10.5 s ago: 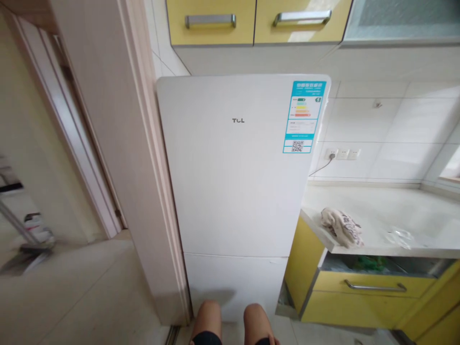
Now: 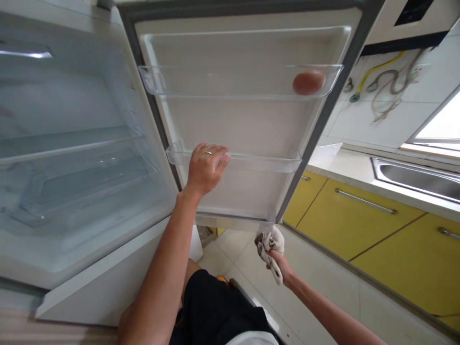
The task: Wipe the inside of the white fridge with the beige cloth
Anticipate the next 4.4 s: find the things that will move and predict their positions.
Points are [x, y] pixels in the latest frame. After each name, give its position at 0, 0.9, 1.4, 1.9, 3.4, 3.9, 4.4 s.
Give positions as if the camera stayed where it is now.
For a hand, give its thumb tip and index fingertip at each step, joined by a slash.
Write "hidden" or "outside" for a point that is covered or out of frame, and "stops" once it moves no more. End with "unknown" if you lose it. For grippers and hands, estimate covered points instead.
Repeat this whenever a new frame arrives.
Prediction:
beige patterned cloth: [270, 247] hidden hidden [195, 249] [238, 217] [242, 215] [245, 214]
left hand: [228, 156]/[230, 151] [231, 164]/[230, 152] [232, 165]/[231, 151] [232, 165]/[231, 151] [233, 158]/[231, 152] [234, 161]/[230, 153] [235, 162]/[231, 153]

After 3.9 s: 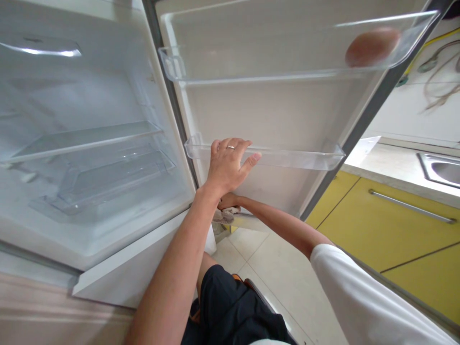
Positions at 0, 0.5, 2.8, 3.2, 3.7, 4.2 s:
beige patterned cloth: [261, 214] [264, 213] [274, 187] [230, 212] [252, 215] [272, 221]
left hand: [259, 154]/[253, 145] [260, 155]/[254, 145] [261, 167]/[254, 143] [259, 165]/[254, 142] stops

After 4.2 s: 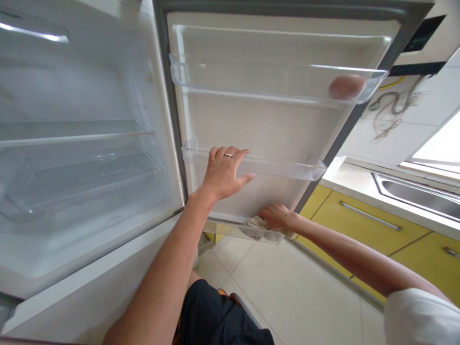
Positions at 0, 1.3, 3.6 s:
beige patterned cloth: [260, 229] [208, 227] [203, 253]
right hand: [268, 220]/[262, 218] [208, 205]/[203, 199] [201, 232]/[201, 238]

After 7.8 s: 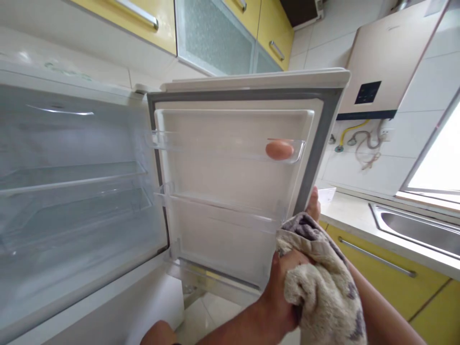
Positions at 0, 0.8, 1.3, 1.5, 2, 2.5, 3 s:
beige patterned cloth: [323, 283] [188, 243] [91, 169] [175, 182] [202, 194] [270, 206] [264, 190]
white upper fridge door: [234, 192] [237, 192] [246, 192] [245, 192] [242, 189] [237, 184] [239, 186]
left hand: [316, 263]/[314, 259] [163, 214]/[165, 214] [82, 167]/[82, 162] [165, 176]/[152, 163] [206, 197]/[210, 195] [274, 215]/[277, 209] [273, 186]/[268, 177]

